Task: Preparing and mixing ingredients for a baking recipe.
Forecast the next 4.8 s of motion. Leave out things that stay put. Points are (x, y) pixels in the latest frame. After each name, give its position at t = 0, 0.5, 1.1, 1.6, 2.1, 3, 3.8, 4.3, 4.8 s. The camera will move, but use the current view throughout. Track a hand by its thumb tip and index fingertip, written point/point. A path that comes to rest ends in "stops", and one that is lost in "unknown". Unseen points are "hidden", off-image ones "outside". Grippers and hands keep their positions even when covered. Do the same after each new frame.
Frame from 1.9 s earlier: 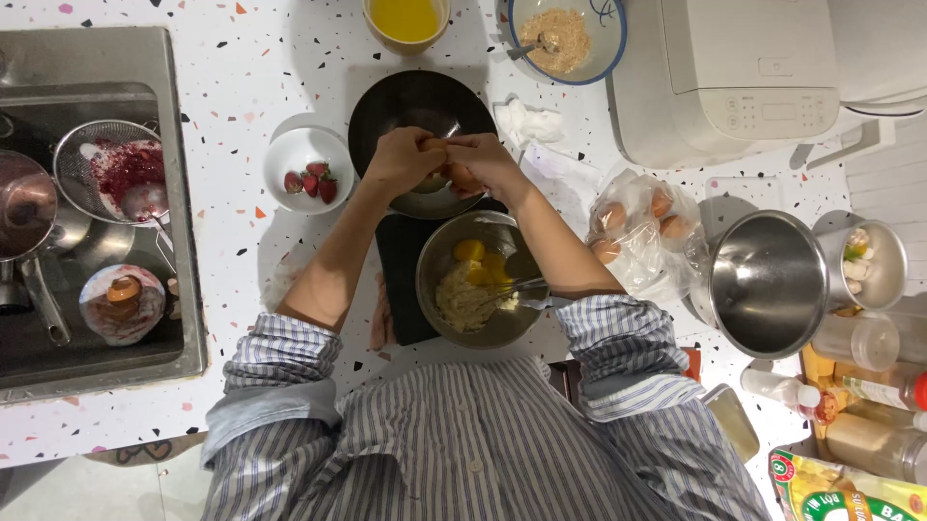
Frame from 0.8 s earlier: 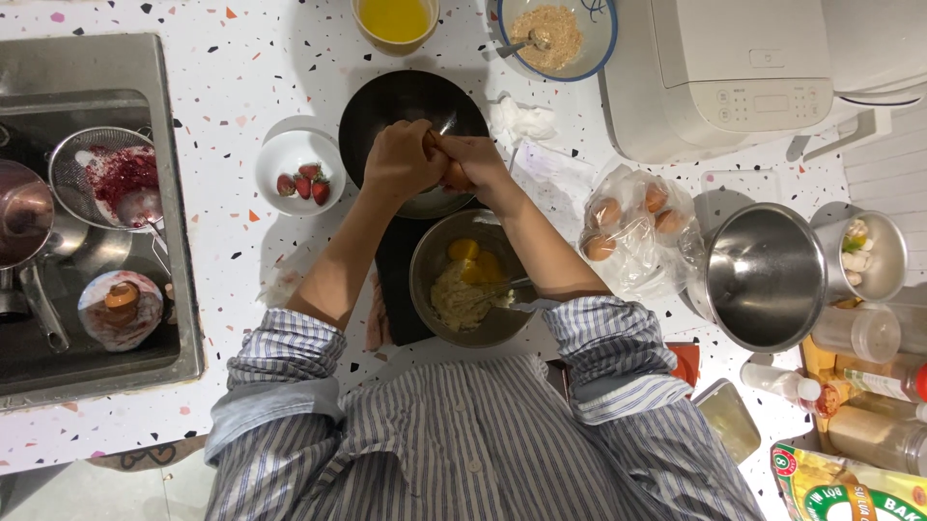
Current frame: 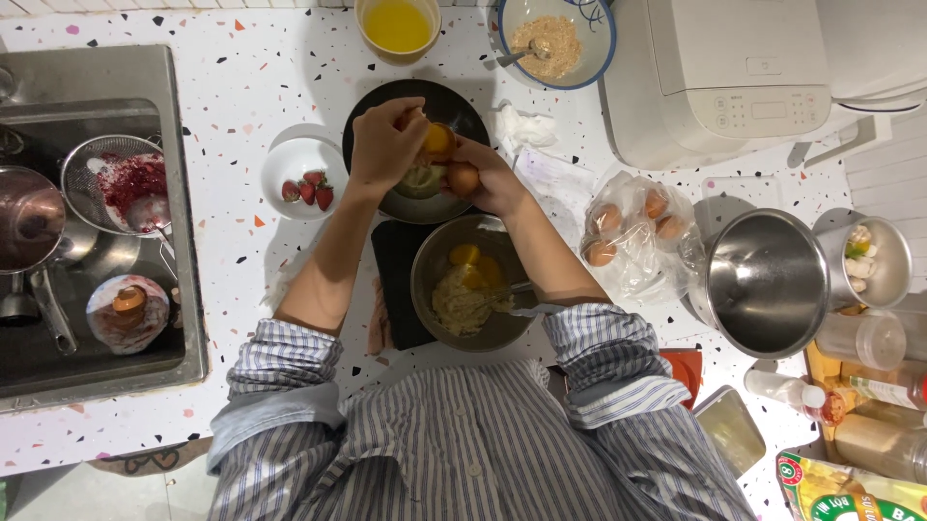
cracked brown egg (shell halves): (436, 139) (439, 136) (443, 131) (428, 128) (428, 125) (410, 125) (429, 132) (439, 136) (431, 137)
brown egg: (462, 178) (464, 177) (470, 168) (474, 161) (471, 153) (486, 118) (466, 172) stops
left hand: (419, 117)/(416, 99) (395, 100)/(410, 94) (403, 133)/(392, 99) (412, 148)/(403, 109) (418, 148)/(404, 112) (415, 140)/(402, 106) (427, 145)/(422, 111) (396, 140)/(400, 108) (420, 157)/(411, 122)
right hand: (454, 147)/(435, 135) (459, 149)/(438, 131) (463, 143)/(443, 124) (465, 137)/(446, 114) (457, 128)/(443, 104) (474, 122)/(469, 72) (455, 142)/(441, 126) (460, 144)/(445, 125) (455, 143)/(443, 118)

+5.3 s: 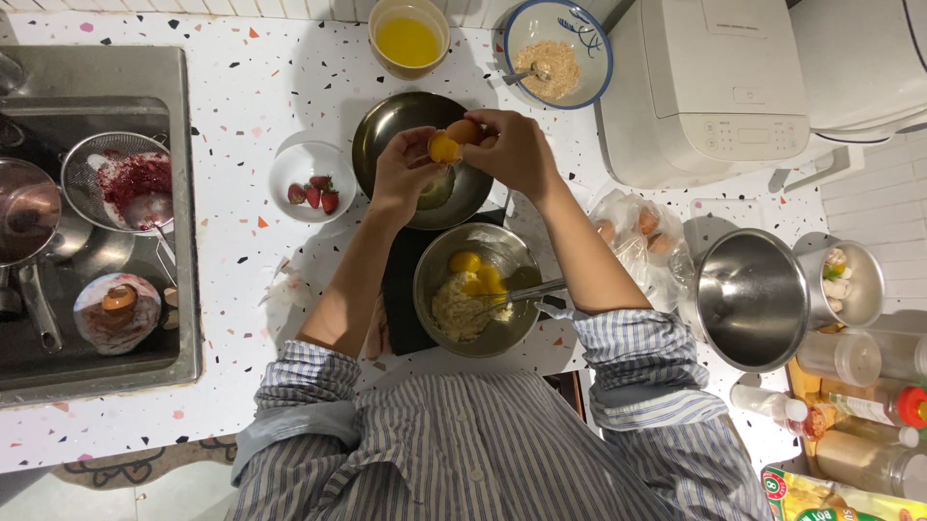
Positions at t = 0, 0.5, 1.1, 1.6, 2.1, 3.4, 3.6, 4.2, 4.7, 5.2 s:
cracked brown egg (shell halves): (452, 140) (435, 141) (429, 136) (422, 131) (423, 129) (428, 122) (430, 124) (431, 126) (426, 114) (424, 128)
brown egg: (488, 143) (505, 139) (510, 143) (511, 145) (511, 146) (504, 153) (499, 153) (495, 154) (495, 164) (498, 164)
left hand: (444, 163)/(432, 131) (435, 159)/(424, 126) (429, 150)/(419, 119) (421, 148)/(411, 114) (420, 144)/(410, 110) (426, 139)/(417, 101) (427, 143)/(420, 104) (426, 143)/(422, 106) (422, 134)/(416, 95) (422, 148)/(416, 107)
right hand: (464, 152)/(467, 117) (487, 148)/(491, 106) (480, 148)/(491, 109) (479, 151)/(490, 112) (484, 149)/(490, 115) (512, 120)/(473, 116) (509, 115)/(463, 113) (500, 116)/(457, 118) (501, 132)/(467, 138) (501, 126)/(472, 133)

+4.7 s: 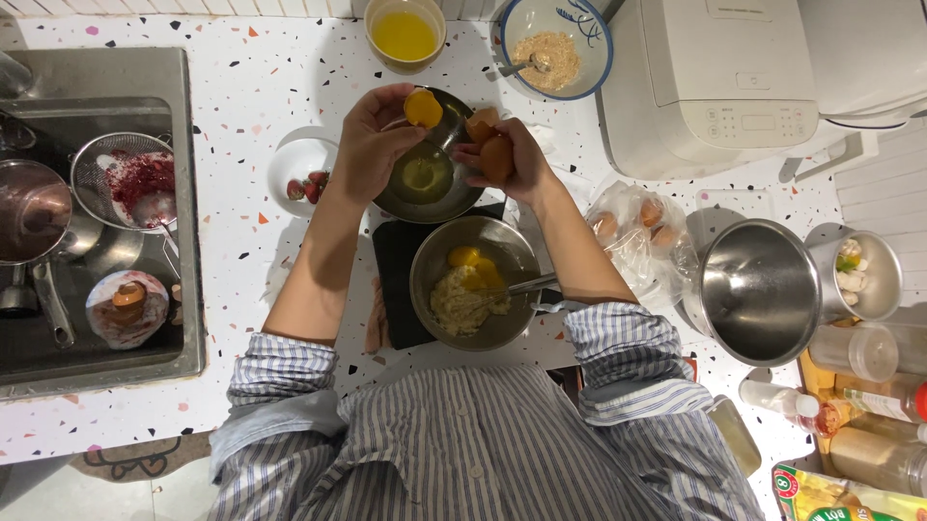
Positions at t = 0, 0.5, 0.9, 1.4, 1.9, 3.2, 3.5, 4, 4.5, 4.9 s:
cracked brown egg (shell halves): (423, 109) (422, 123) (443, 213) (469, 133) (403, 206) (239, 269) (257, 249) (261, 243) (270, 242) (267, 268)
brown egg: (495, 158) (498, 157) (490, 149) (490, 171) (418, 247) hidden hidden hidden hidden hidden
left hand: (418, 128)/(412, 89) (418, 142)/(412, 102) (440, 231)/(442, 195) (451, 238)/(451, 217) (402, 237)/(389, 184) (253, 286)/(222, 267) (276, 275)/(249, 252) (287, 268)/(264, 243) (306, 260)/(287, 237) (318, 255)/(300, 234)
right hand: (499, 125)/(467, 132) (500, 118)/(472, 126) (491, 107)/(461, 118) (490, 128)/(462, 139) (389, 214)/(386, 209) (630, 250)/(633, 244) (641, 224)/(651, 210) (653, 215)/(645, 207) (641, 211)/(657, 202) (631, 220)/(629, 198)

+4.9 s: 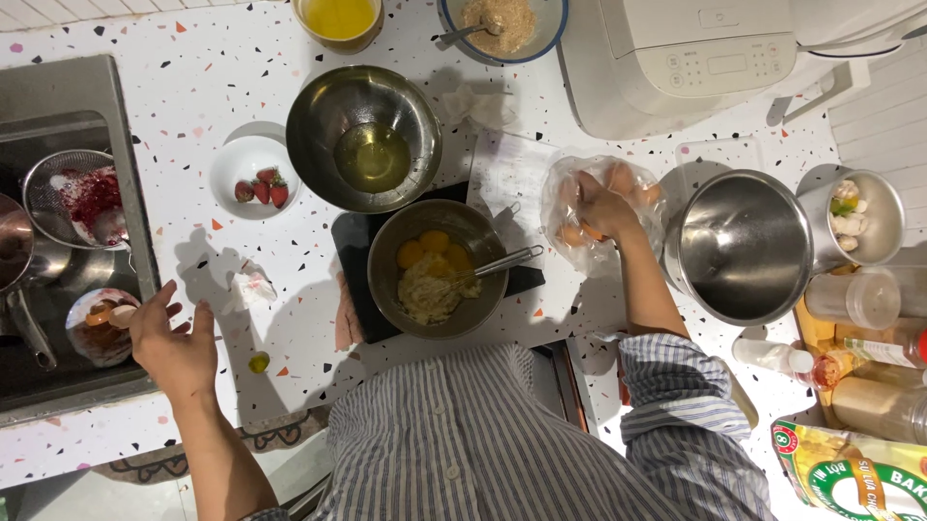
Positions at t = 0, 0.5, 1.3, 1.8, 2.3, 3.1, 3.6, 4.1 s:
brown egg: hidden hidden hidden (429, 158) (417, 178) (417, 158) (427, 167) (426, 172)
brown egg: hidden hidden hidden (378, 201) (379, 192) (383, 183) (301, 126) (320, 139)
left hand: (202, 306)/(175, 288) (225, 294)/(201, 272) (398, 219)/(408, 191) (353, 175)/(389, 184) (365, 162)/(393, 171) (413, 185)/(410, 167) (313, 139)/(295, 105) (334, 159)/(322, 130)
right hand: (577, 205)/(576, 176) (561, 214)/(553, 202) (402, 265)/(375, 209) (410, 154)/(420, 136) (413, 157)/(403, 142) (418, 176)/(416, 145) (433, 175)/(428, 145) (432, 181)/(427, 154)

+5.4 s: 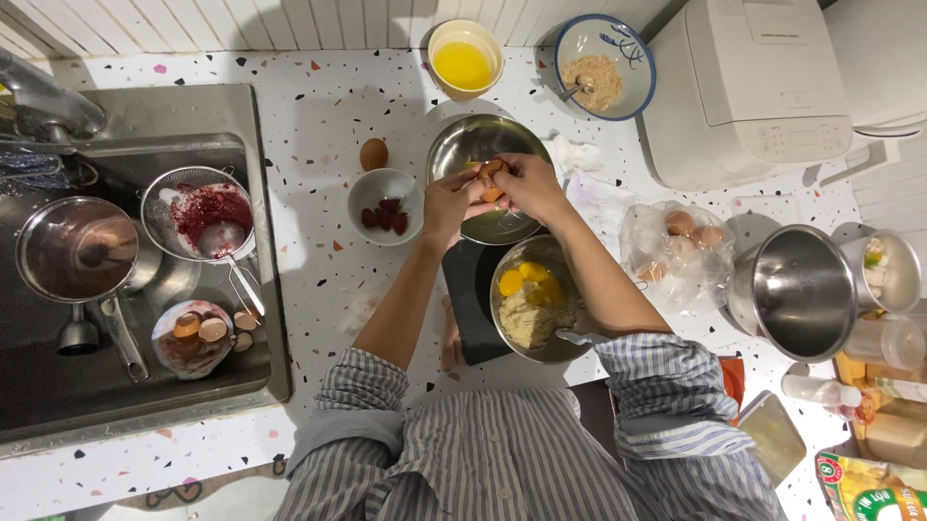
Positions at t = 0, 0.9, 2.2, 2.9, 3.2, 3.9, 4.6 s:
brown egg: (491, 179) (489, 171) hidden (513, 181) (509, 166) (519, 175) (382, 164)
left hand: (482, 180)/(483, 168) (475, 178)/(478, 162) (493, 182)/(489, 163) (509, 189)/(505, 161) (506, 178)/(504, 145) (504, 184)/(517, 149) (367, 172)/(362, 145)
right hand: (497, 175)/(488, 168) (520, 162)/(507, 152) (448, 120)/(435, 92) (539, 168)/(512, 175) (534, 171)/(514, 177) (537, 171)/(515, 176) (539, 177)/(513, 178)

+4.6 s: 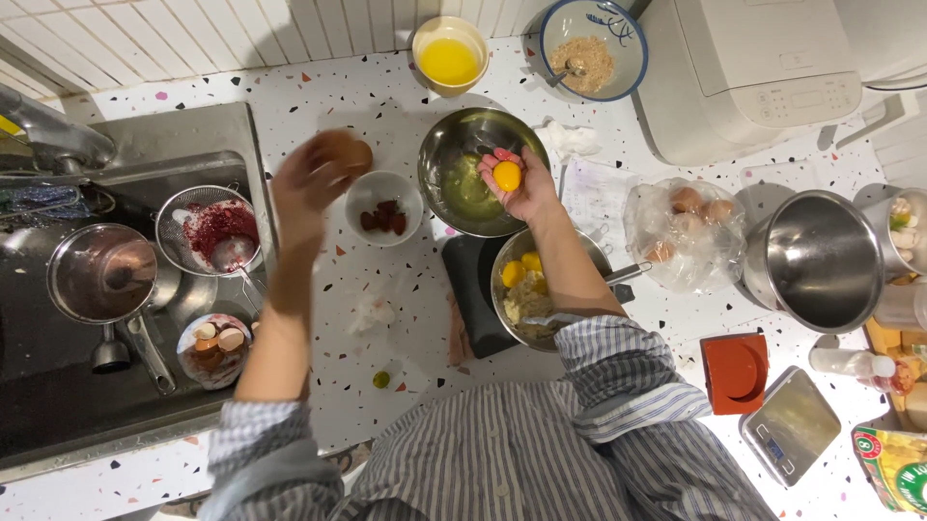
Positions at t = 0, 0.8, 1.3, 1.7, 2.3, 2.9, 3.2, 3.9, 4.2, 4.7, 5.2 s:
brown egg: (342, 152) (212, 340) stops
metal whisk: (614, 276) (614, 276) (614, 276) (614, 276) (614, 276) (576, 230) (580, 236) (581, 206) (559, 215) (569, 207) (574, 190)
left hand: (336, 162)/(328, 136) (401, 215)/(394, 200) (469, 176)/(490, 172) (457, 180)/(476, 177) (458, 193)/(478, 190) (487, 251)/(482, 238) (453, 271)/(441, 255) (447, 272)/(431, 252) stops
right hand: (525, 147)/(498, 152) (527, 140)/(497, 145) (535, 130)/(502, 139) (499, 168)/(486, 165) (509, 157)/(491, 152) (580, 223)/(575, 218) (567, 232)/(578, 220) (572, 187)/(579, 214) (545, 193)/(555, 221) (557, 188)/(559, 218) (555, 160)/(552, 195)

